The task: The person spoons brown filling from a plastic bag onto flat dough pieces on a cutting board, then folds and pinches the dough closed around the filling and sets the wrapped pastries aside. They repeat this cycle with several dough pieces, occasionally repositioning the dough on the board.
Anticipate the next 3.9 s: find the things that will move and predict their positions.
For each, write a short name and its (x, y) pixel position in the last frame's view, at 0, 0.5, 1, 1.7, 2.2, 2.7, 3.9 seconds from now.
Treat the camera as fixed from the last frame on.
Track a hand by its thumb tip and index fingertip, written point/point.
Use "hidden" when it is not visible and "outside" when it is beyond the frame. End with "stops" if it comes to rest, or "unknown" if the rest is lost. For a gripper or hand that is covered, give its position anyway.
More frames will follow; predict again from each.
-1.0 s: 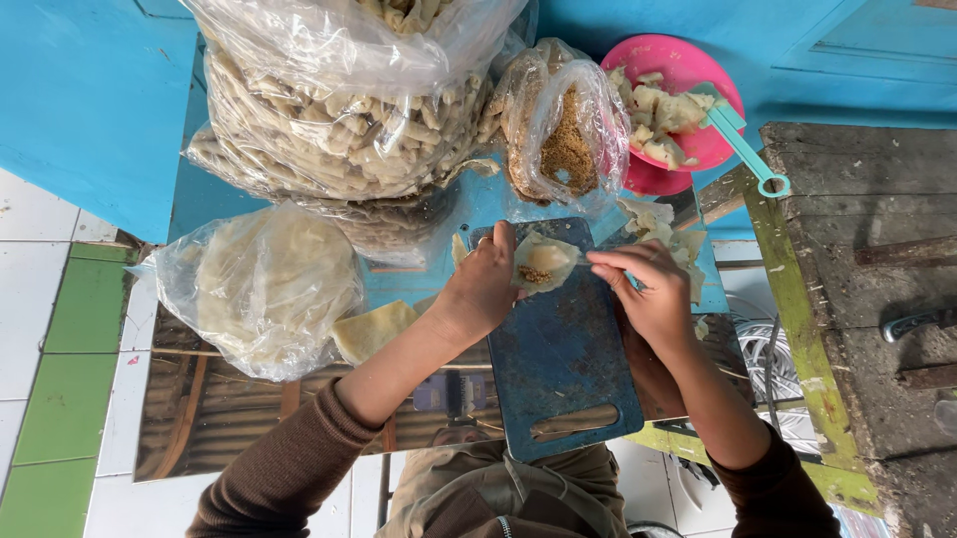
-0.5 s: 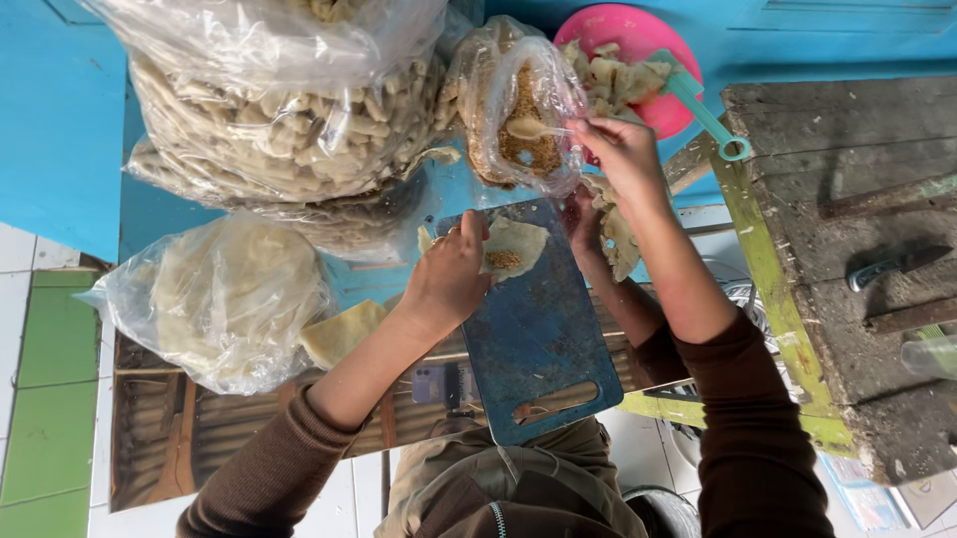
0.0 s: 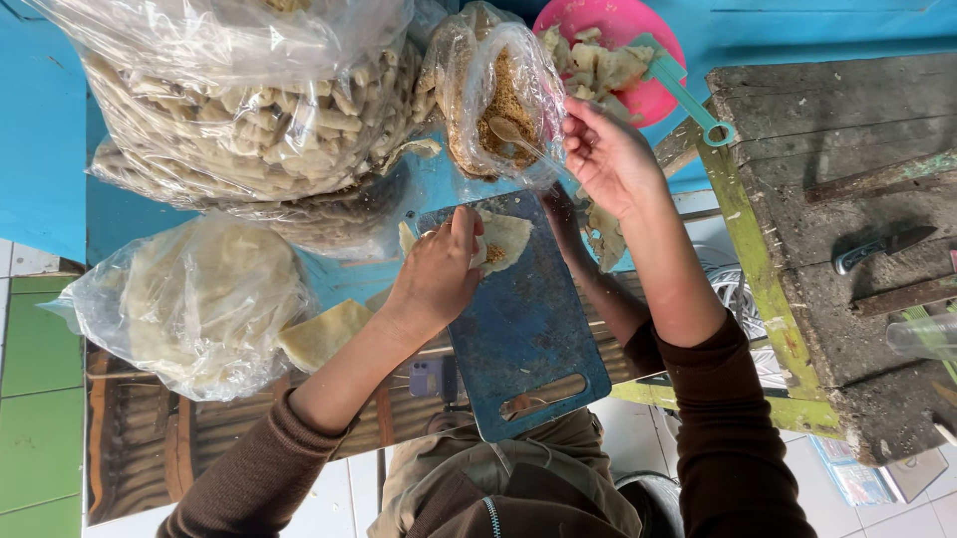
dough wrapper with brown filling: (501, 242) (489, 244) (493, 247) (492, 246) (486, 247) (482, 237) (474, 229)
left hand: (475, 273)/(475, 231) (475, 274)/(453, 234) (474, 291)/(469, 264) (471, 279)/(478, 268) (476, 280)/(481, 266) (472, 251)/(467, 240) (465, 235)/(454, 233)
right hand: (567, 79)/(547, 78) (521, 214)/(535, 203) (516, 250)/(526, 233) (511, 245)/(525, 234) (498, 264)/(503, 237) (493, 250)/(501, 241) (480, 235)/(486, 222)

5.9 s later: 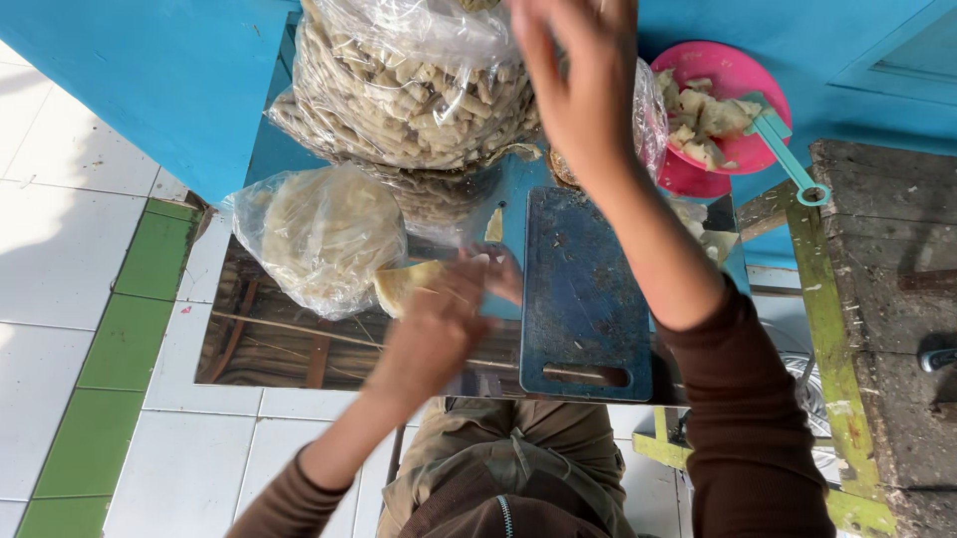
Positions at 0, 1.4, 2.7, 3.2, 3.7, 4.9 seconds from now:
stack of dough wrappers: (408, 285) (568, 220) (531, 233) (508, 223) (526, 219) (572, 229)
thin pale dough wrapper: hidden hidden (604, 212) (577, 224) (587, 232) hidden
left hand: (492, 330)/(477, 277) (557, 252)/(567, 218) (488, 229)/(502, 221) (474, 222)/(485, 210) (488, 227)/(503, 203) (551, 270)/(530, 208)
right hand: (507, 53)/(510, 48) (568, 250)/(574, 236) (630, 194)/(654, 169) (577, 241)/(583, 192) (600, 230)/(603, 217) (562, 278)/(560, 266)

